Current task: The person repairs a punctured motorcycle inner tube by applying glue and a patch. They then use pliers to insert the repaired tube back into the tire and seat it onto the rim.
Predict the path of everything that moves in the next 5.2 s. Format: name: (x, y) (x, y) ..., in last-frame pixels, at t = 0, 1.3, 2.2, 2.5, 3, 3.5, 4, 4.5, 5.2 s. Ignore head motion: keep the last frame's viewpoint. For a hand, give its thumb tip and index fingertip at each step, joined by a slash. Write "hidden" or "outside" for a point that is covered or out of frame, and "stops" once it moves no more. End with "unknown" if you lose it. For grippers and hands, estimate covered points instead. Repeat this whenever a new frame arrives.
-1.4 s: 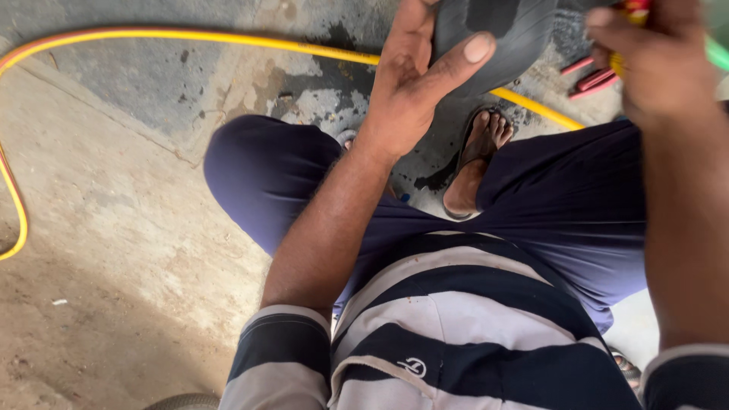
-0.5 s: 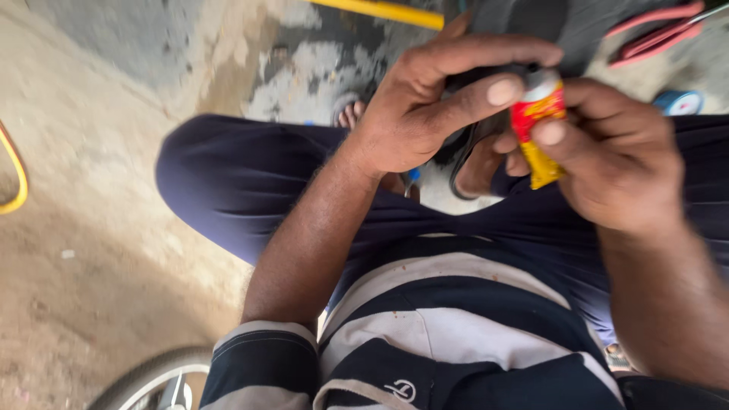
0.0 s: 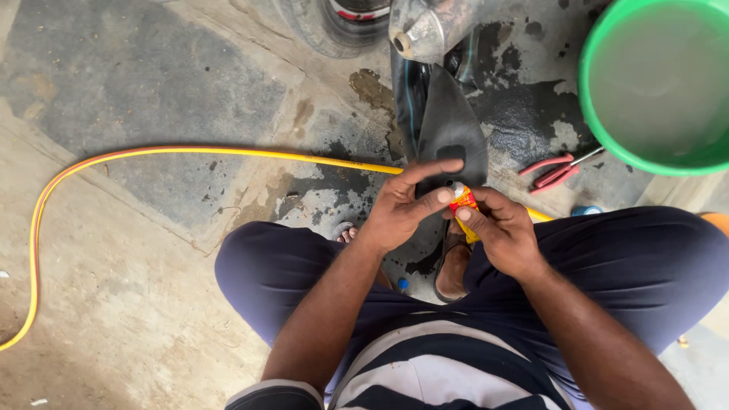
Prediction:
black rubber inner tube: (450, 137) (446, 137) (446, 138) (448, 138) (449, 137) (435, 125) (449, 123) stops
yellow and red glue tube: (465, 211) (515, 154) (496, 149) (504, 153) (497, 157) (490, 197) (471, 202) stops
small black glue cap: (451, 183) (454, 210) (452, 209) (454, 208) (454, 207) (429, 172) (435, 176) stops
left hand: (445, 197)/(451, 175) (457, 226)/(449, 206) (457, 228)/(450, 206) (458, 227)/(451, 205) (459, 224)/(452, 204) (428, 180)/(428, 167) (428, 182)/(432, 169) (428, 183)/(438, 170) (425, 188)/(434, 170)
right hand: (464, 210)/(456, 194) (524, 156)/(547, 134) (502, 147)/(521, 136) (509, 146)/(531, 137) (500, 153)/(513, 142) (502, 206)/(519, 194) (482, 214)/(491, 204) (484, 217)/(492, 209) (481, 224)/(497, 216)

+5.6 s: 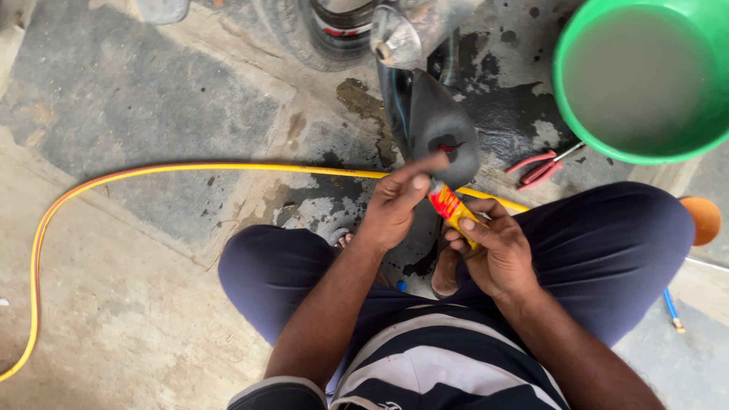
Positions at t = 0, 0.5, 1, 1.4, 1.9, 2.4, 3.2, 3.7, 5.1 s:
black rubber inner tube: (442, 125) (421, 159) (440, 160) (433, 141) stops
yellow and red glue tube: (454, 212) (726, 211) hidden hidden hidden hidden hidden hidden hidden
small black glue cap: (433, 181) outside hidden hidden hidden hidden hidden hidden hidden
left hand: (421, 182)/(431, 157) (417, 201)/(384, 143) (438, 216)/(440, 151) (433, 216)/(443, 155) (433, 215)/(441, 151) (435, 214)/(442, 149) (437, 211)/(441, 147) stops
right hand: (469, 219)/(472, 203) (699, 204)/outside unknown

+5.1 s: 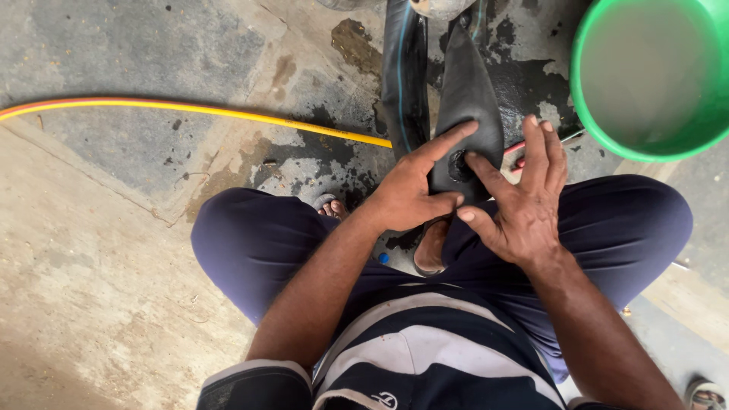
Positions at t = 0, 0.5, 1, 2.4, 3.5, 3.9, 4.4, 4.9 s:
right hand: (451, 211)/(468, 157) (447, 213)/(462, 158) (448, 225)/(464, 167) (448, 227)/(463, 166) (436, 239)/(460, 165) (434, 231)/(470, 157) (444, 242)/(456, 179) (441, 240)/(457, 175)

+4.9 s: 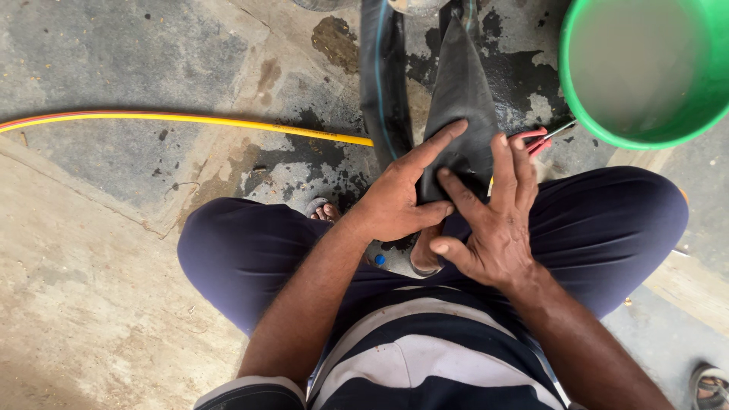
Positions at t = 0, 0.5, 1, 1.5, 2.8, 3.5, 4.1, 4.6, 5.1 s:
black rubber inner tube: (460, 112) (463, 112) (463, 113) (465, 111) (422, 148) (403, 89) (392, 79) (392, 76) (397, 73)
left hand: (450, 209)/(461, 124) (451, 210)/(462, 125) (451, 210)/(461, 125) (453, 211)/(462, 125) (425, 131)/(435, 104) (420, 126)/(420, 88) (408, 126)/(417, 88) stops
right hand: (434, 247)/(448, 179) (434, 243)/(456, 175) (438, 246)/(458, 184) (439, 248)/(460, 185) (398, 222)/(392, 221) (353, 227)/(348, 227) (340, 225)/(335, 225) stops

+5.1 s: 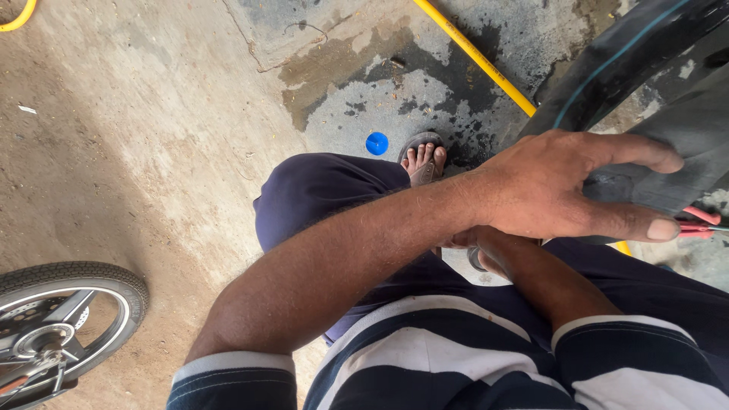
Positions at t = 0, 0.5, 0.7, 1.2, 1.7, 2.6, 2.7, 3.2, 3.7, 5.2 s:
black rubber inner tube: (678, 148) (675, 150) (674, 151) (664, 187) outside outside outside outside outside outside
small round repair patch: hidden hidden hidden hidden (678, 331) (696, 345) (696, 339) (692, 341) (693, 349) (687, 363)
blue patch backing piece: hidden hidden hidden hidden hidden hidden hidden (651, 292) (667, 303) (506, 294)
left hand: (652, 240)/(670, 169) (643, 237)/(659, 168) (640, 239)/(656, 172) (649, 220)/(675, 176) (696, 236)/outside (640, 280)/(644, 266) (644, 272)/(646, 263) (642, 281)/(644, 271) (641, 285)/(638, 277) (643, 299)/(640, 288)
right hand: (409, 184)/(405, 179) (411, 190)/(408, 185) (418, 201)/(415, 195) (442, 234)/(437, 228) (641, 304)/(657, 292) (686, 308)/outside (674, 306)/outside (670, 302)/(722, 311) (676, 306)/(724, 318) (658, 310)/(721, 320)

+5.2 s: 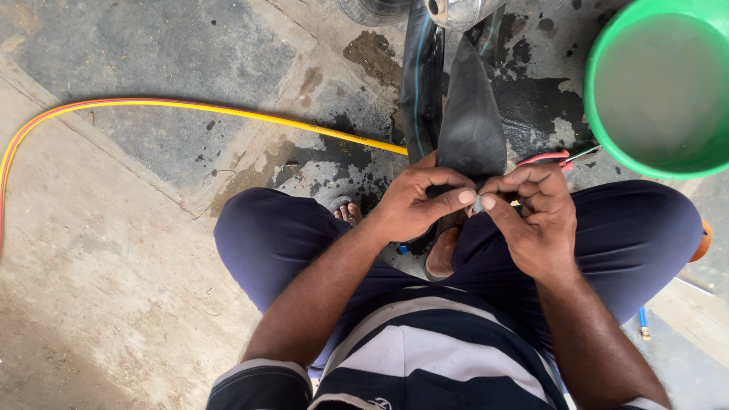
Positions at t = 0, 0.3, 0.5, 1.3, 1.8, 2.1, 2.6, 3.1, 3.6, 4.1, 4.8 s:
black rubber inner tube: (470, 123) (470, 125) (463, 121) (462, 141) (467, 167) (452, 171) (455, 172) (454, 174) (453, 172) (467, 156) (470, 153)
small round repair patch: (478, 204) (480, 202) (507, 209) (528, 191) (464, 141) (422, 108) (420, 99) (454, 125) (489, 151) (523, 177) (475, 200)
blue patch backing piece: hidden (471, 196) (456, 200) hidden hidden hidden hidden hidden hidden hidden hidden
left hand: (467, 195)/(471, 193) (465, 192)/(466, 193) (455, 209)/(456, 198) (465, 205)/(458, 169) (464, 224)/(456, 174) (453, 218)/(439, 183) (456, 214)/(459, 182) (454, 215)/(459, 184) (458, 216)/(461, 183) (462, 219)/(457, 178) (466, 221)/(459, 175)
right hand: (487, 199)/(510, 179) (495, 201)/(521, 182) (525, 206)/(555, 193) (542, 195)/(587, 177) (473, 120)/(486, 103) (429, 106)/(426, 91) (430, 97)/(431, 82) (431, 97)/(426, 81) (425, 100)/(416, 87) (532, 178)/(572, 140) (492, 200)/(527, 177)

